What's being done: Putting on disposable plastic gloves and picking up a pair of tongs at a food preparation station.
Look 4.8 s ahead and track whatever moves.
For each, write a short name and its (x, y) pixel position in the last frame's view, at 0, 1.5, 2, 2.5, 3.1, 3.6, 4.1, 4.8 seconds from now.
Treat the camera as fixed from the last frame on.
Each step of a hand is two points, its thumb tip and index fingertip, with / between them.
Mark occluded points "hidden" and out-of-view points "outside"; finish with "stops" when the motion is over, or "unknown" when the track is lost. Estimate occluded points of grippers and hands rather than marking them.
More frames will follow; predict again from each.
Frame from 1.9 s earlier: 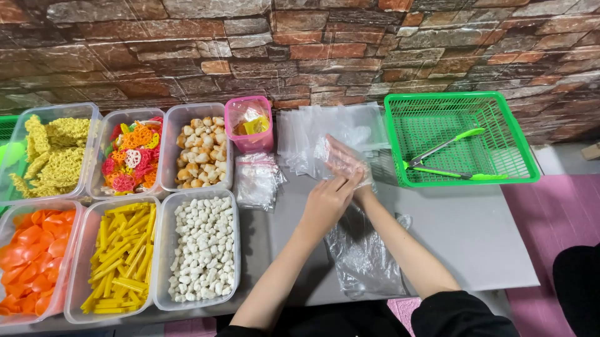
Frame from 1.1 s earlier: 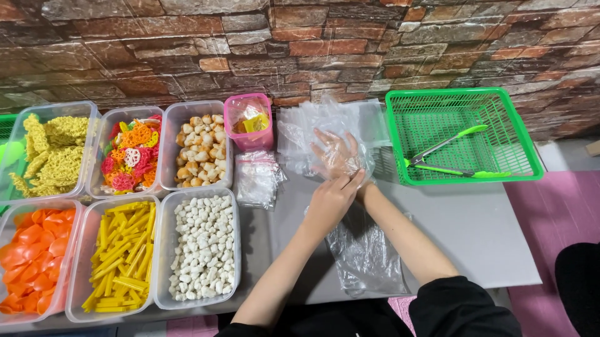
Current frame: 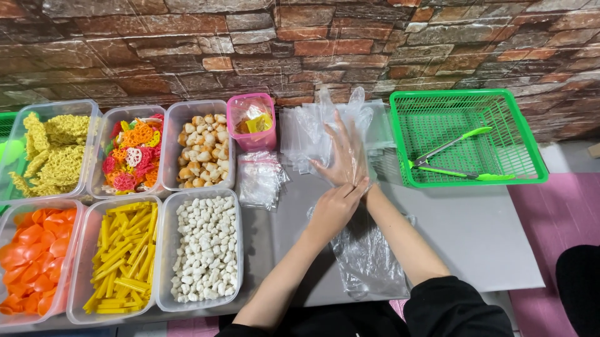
clear plastic glove: (344, 145) (326, 166) (325, 166) (353, 147) (347, 148) (354, 149) (365, 155) (362, 157)
left hand: (357, 194)/(365, 183) (376, 193)/(371, 176) (376, 192)/(369, 190) (339, 182)/(333, 173) (362, 193)/(352, 175) (365, 193)/(362, 193) (371, 206)/(366, 207) (358, 196)/(359, 183)
right hand: (308, 160)/(324, 117) (305, 174)/(307, 147) (293, 184)/(303, 149) (353, 122)/(355, 95) (370, 129)/(352, 110) (379, 130)/(362, 109) (398, 127)/(375, 101) (395, 126)/(367, 101)

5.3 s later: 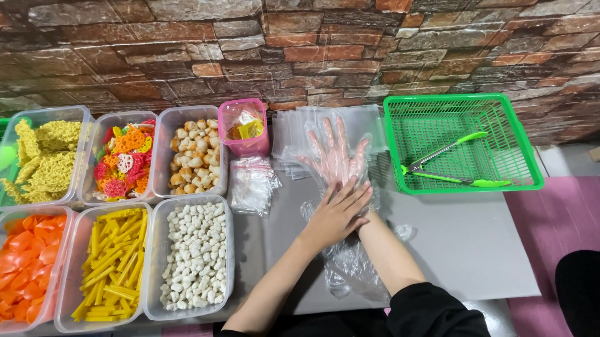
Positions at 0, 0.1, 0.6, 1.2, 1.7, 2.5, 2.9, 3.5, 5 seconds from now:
clear plastic glove: (340, 167) (340, 167) (338, 168) (356, 166) (358, 167) (359, 167) (363, 165) (331, 167) (350, 170)
left hand: (367, 217)/(374, 191) (362, 212)/(373, 193) (367, 217)/(385, 204) (331, 192)/(331, 183) (345, 198)/(340, 203) (343, 198)/(339, 201) (316, 190)/(320, 176) (369, 222)/(367, 189) (319, 178)/(320, 187)
right hand: (367, 139)/(340, 117) (369, 139)/(341, 117) (368, 140)/(339, 118) (387, 139)/(358, 115) (392, 135)/(362, 111) (393, 133)/(363, 111) (326, 151)/(347, 97) (298, 174)/(296, 141) (304, 152)/(323, 115)

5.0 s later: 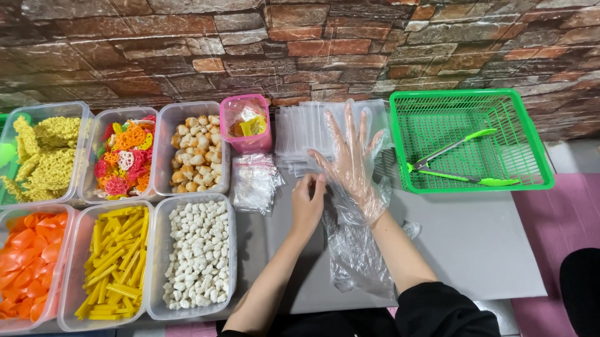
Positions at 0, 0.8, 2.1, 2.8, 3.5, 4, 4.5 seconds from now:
clear plastic glove: (354, 168) (357, 170) (359, 166) (355, 170) (362, 169) (341, 168) (344, 170)
left hand: (323, 176)/(324, 185) (345, 190)/(340, 203) (340, 197)/(340, 189) (347, 189)/(342, 195) (354, 199)/(343, 205) (366, 212)/(373, 193) (373, 221)/(379, 206)
right hand: (308, 149)/(327, 112) (315, 147)/(337, 111) (374, 125)/(366, 107) (376, 133)/(357, 114) (333, 132)/(352, 101) (321, 159)/(312, 129) (308, 156)/(316, 126)

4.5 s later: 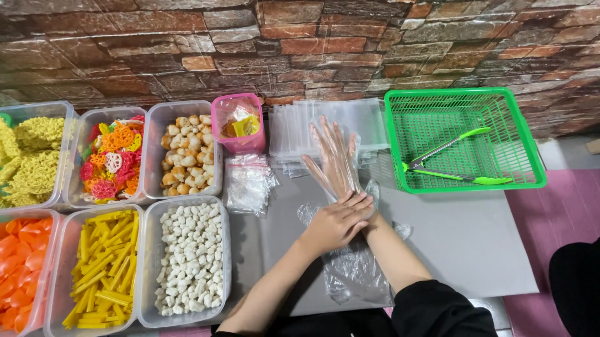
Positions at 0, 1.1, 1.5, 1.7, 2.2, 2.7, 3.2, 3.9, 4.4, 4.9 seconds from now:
clear plastic glove: (339, 170) (352, 170) (357, 174) (359, 174) (408, 167) (399, 172) (373, 185) (384, 176) (380, 171) (387, 168)
clear plastic glove: (354, 264) (354, 264) (354, 264) (354, 264) (354, 242) (334, 229) (309, 221) (326, 207) (330, 196) (313, 193)
left hand: (369, 223)/(375, 207) (341, 193)/(338, 201) (351, 203)/(345, 206) (338, 207)/(330, 192) (331, 210)/(326, 207) (314, 184)/(318, 172) (316, 173)/(318, 167) (304, 166)/(305, 164) (321, 179)/(298, 136) (292, 183)/(286, 161)
right hand: (303, 157)/(311, 126) (317, 143)/(339, 114) (333, 137)/(340, 141) (344, 133)/(344, 141) (395, 111)/(389, 122) (350, 151)/(344, 142) (321, 195)/(310, 171) (331, 184)/(324, 143) (328, 154)/(332, 151) (350, 135)/(348, 136)

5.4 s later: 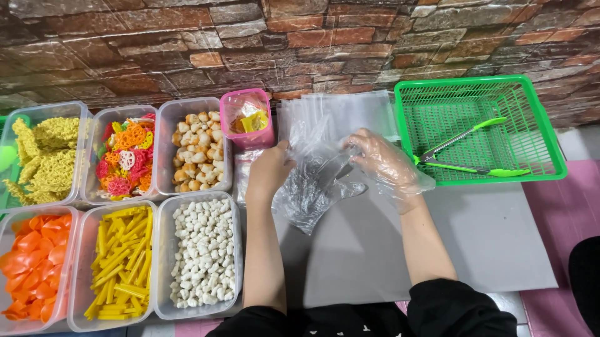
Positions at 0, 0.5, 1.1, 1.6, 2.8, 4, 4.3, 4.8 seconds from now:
clear plastic glove: (390, 166) (407, 159) (384, 183) (380, 206) (384, 213) (377, 216) (376, 216) (374, 224)
clear plastic glove: (314, 178) (326, 144) (322, 145) (329, 134) (330, 136) (316, 142) (323, 145) (327, 153)
left hand: (294, 167)/(289, 152) (309, 149)/(304, 145) (299, 147)/(293, 143) (317, 185)/(317, 184) (330, 198)/(336, 178) (338, 169)/(327, 141) (343, 170)/(338, 144) (350, 157)/(338, 134)
right hand: (350, 163)/(344, 149) (376, 120)/(372, 118) (328, 165)/(331, 153) (340, 191)/(344, 185) (343, 186)/(344, 184) (339, 197)/(337, 194) (337, 198)/(336, 195) (334, 212)/(329, 209)

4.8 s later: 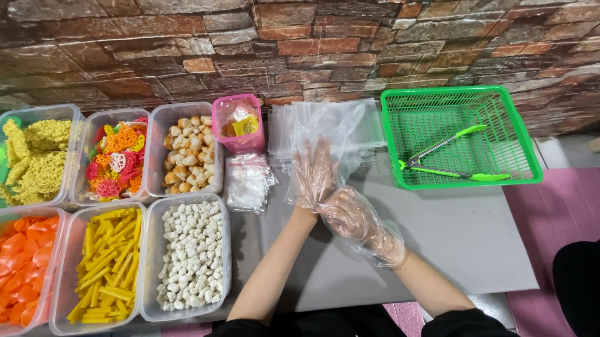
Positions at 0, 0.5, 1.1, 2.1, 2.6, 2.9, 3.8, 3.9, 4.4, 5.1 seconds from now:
clear plastic glove: (361, 225) (360, 221) (363, 219) (357, 224) (360, 223) (360, 223) (366, 224) (366, 222) (338, 214) (335, 219)
clear plastic glove: (317, 157) (310, 158) (319, 160) (310, 159) (308, 158) (311, 163) (304, 148) (310, 151) (306, 155) (298, 156)
left hand: (339, 162)/(328, 140) (342, 167)/(329, 140) (347, 178)/(346, 150) (347, 162)/(334, 133) (346, 159)/(327, 126) (353, 167)/(335, 131) (309, 107)/(298, 87) (290, 126)/(302, 104) (268, 149)/(299, 123) (265, 147)/(291, 122)
right hand: (322, 213)/(317, 210) (323, 208)/(319, 203) (327, 202)/(322, 196) (320, 212)/(313, 208) (327, 212)/(317, 203) (327, 214)/(318, 204) (323, 209)/(340, 188) (321, 209)/(342, 184) (291, 211)/(294, 191) (292, 212)/(292, 198)

